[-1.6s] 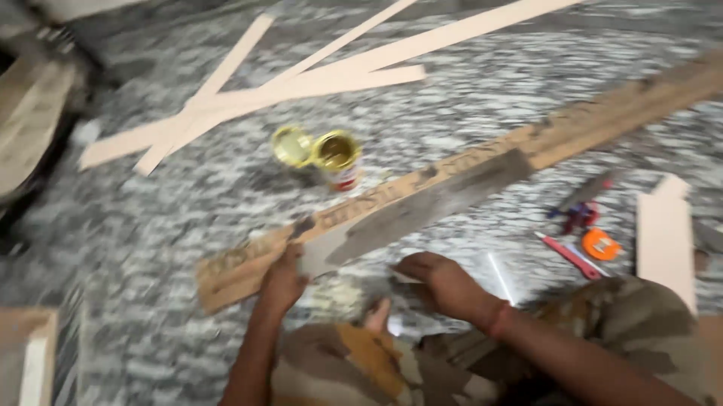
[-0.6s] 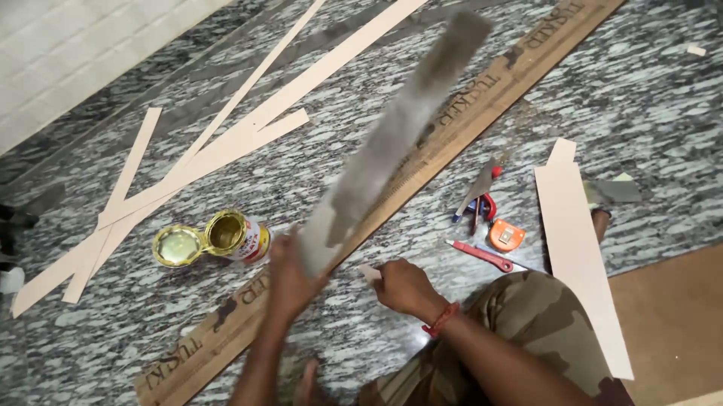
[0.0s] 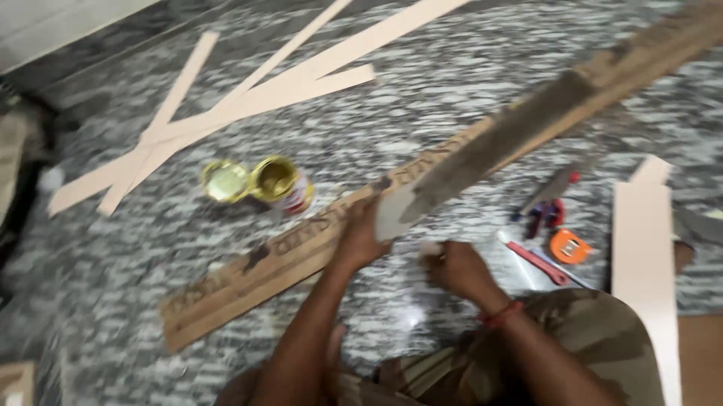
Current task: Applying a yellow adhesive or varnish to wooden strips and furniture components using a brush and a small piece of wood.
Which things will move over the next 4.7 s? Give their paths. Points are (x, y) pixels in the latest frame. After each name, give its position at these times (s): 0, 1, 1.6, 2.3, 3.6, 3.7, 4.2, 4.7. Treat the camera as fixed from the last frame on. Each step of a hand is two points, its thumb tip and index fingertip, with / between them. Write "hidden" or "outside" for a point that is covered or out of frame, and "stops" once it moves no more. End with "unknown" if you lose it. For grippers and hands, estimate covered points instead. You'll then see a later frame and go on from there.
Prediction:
wide grey-brown laminate strip: (486, 152) (399, 211) (395, 207) (438, 194) (430, 191) (428, 188) (421, 200) (423, 199)
small pink glue spreader: (430, 250) hidden (262, 192) (408, 198) (453, 174) (436, 184) (371, 242) (464, 180)
left hand: (389, 245)/(375, 195) (342, 261)/(326, 269) (331, 268)/(305, 281) (357, 262)/(356, 259) (369, 260)/(378, 247) (371, 259)/(380, 247) (362, 261)/(371, 249) (360, 260)/(373, 249)
right hand: (424, 260)/(436, 261) (233, 205)/(247, 198) (263, 176)/(270, 179) (415, 191)/(419, 193) (448, 175)/(465, 172) (429, 184)/(448, 179) (382, 259)/(379, 252) (460, 178)/(475, 181)

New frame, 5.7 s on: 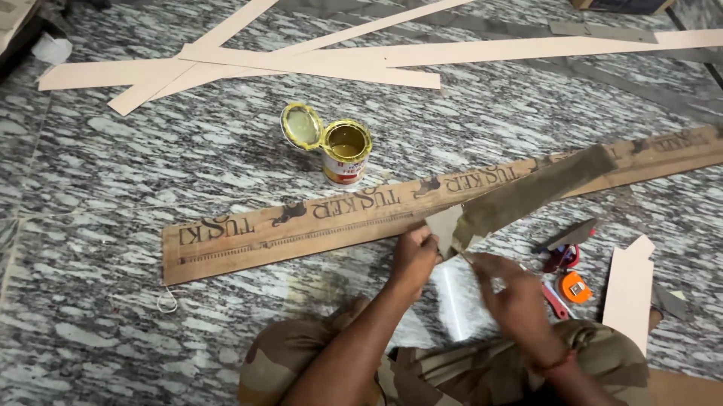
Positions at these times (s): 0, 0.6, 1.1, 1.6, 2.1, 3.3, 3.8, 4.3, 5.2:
wide grey-brown laminate strip: (522, 197) (518, 192) (519, 195) (525, 190) (527, 188) (525, 194) (527, 193) (531, 189) (539, 192)
small pink glue spreader: (463, 253) (517, 210) (511, 222) (540, 229) (559, 176) (512, 224) (537, 208) (510, 222) (540, 245)
right hand: (485, 272)/(477, 253) (513, 209)/(523, 219) (514, 239)/(516, 230) (539, 237)/(535, 230) (557, 174)/(565, 178) (515, 228)/(514, 221) (537, 208)/(542, 210) (508, 223)/(509, 230) (537, 258)/(527, 252)

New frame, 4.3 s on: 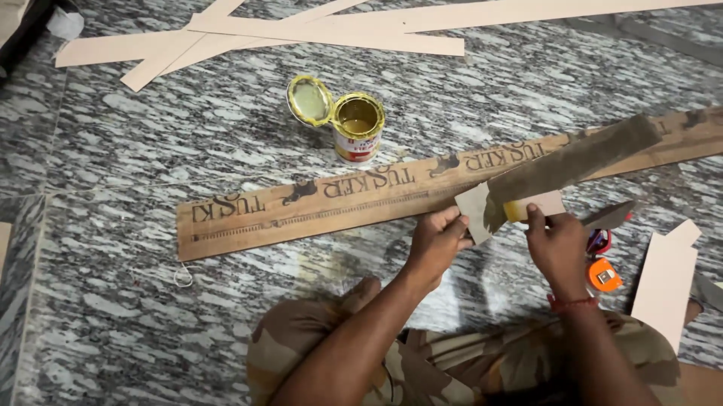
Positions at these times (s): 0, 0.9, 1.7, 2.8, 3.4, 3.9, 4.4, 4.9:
wide grey-brown laminate strip: (559, 171) (568, 175) (574, 169) (577, 167) (572, 173) (571, 171) (577, 176) (576, 175)
small pink glue spreader: (533, 206) (563, 235) (538, 205) (554, 177) (522, 197) (538, 200) (521, 208) (582, 188)
left hand: (466, 219)/(478, 212) (466, 217)/(481, 213) (471, 211)/(484, 221) (483, 225)/(487, 233) (479, 221)/(490, 228) (462, 217)/(483, 217) (466, 218)/(486, 221) (477, 221)/(482, 231)
right hand: (531, 207)/(532, 214) (557, 249)/(547, 242) (536, 206)/(540, 205) (552, 177)/(553, 185) (518, 198)/(524, 210) (533, 205)/(536, 221) (516, 207)/(524, 224) (583, 187)/(581, 204)

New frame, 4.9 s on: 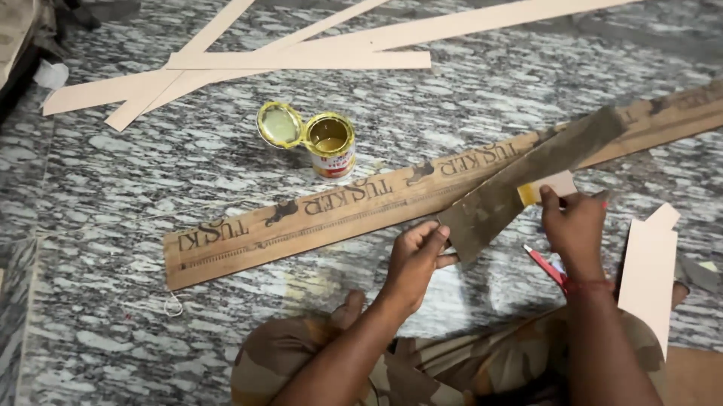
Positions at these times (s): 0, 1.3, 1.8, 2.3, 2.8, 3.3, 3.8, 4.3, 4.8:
wide grey-brown laminate strip: (531, 178) (513, 178) (469, 188) (468, 185) (466, 185) (470, 183) (472, 182) (505, 181) (516, 173)
small pink glue spreader: (546, 188) (428, 149) (324, 149) (328, 156) (337, 151) (337, 147) (463, 100) (529, 192) (464, 205)
left hand: (444, 231)/(451, 241) (403, 215)/(414, 220) (401, 220)/(407, 226) (397, 220)/(407, 225) (398, 221)/(408, 231) (399, 219)/(408, 225) (405, 218)/(415, 223) (411, 224)/(418, 229) (422, 226)/(427, 232)
right hand: (545, 188)/(548, 203) (428, 157)/(420, 153) (343, 152)/(310, 145) (343, 152)/(319, 155) (346, 148)/(333, 148) (348, 148)/(332, 146) (458, 105)/(453, 102) (527, 193)/(533, 202) (465, 212)/(469, 207)

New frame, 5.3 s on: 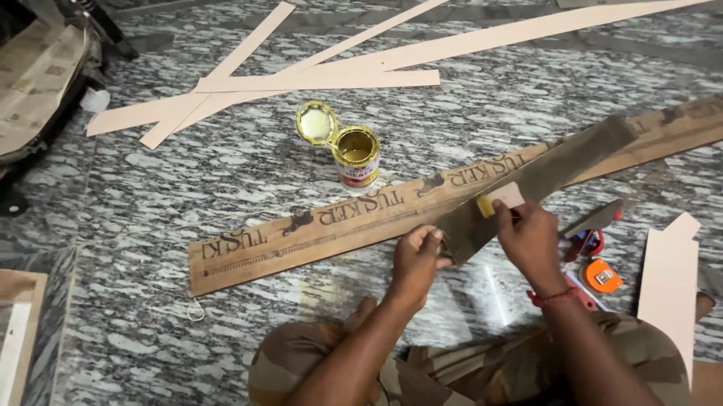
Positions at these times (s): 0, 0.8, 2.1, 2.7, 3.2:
small pink glue spreader: (500, 200) (470, 186) (522, 214) (483, 244) (459, 259)
left hand: (439, 232)/(446, 234) (442, 229)/(452, 233) (430, 220)/(443, 221) (431, 222)/(440, 227) (419, 220)/(428, 221)
right hand: (497, 204)/(503, 206) (467, 193)/(471, 207) (527, 224)/(520, 218) (493, 245)/(488, 237) (471, 264)/(464, 251)

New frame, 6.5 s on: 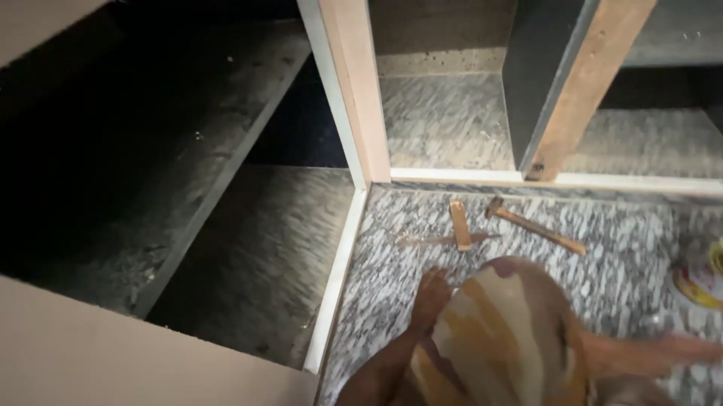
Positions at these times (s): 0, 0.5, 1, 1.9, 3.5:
small pink glue spreader: hidden hidden (660, 301) outside hidden
wooden-handled hammer: (534, 227) (534, 227) (534, 227) (527, 262) (488, 264)
left hand: (451, 293)/(450, 286) (399, 206)/(410, 213) (443, 228)/(439, 229) (539, 281)/(542, 272) (525, 268)/(518, 258)

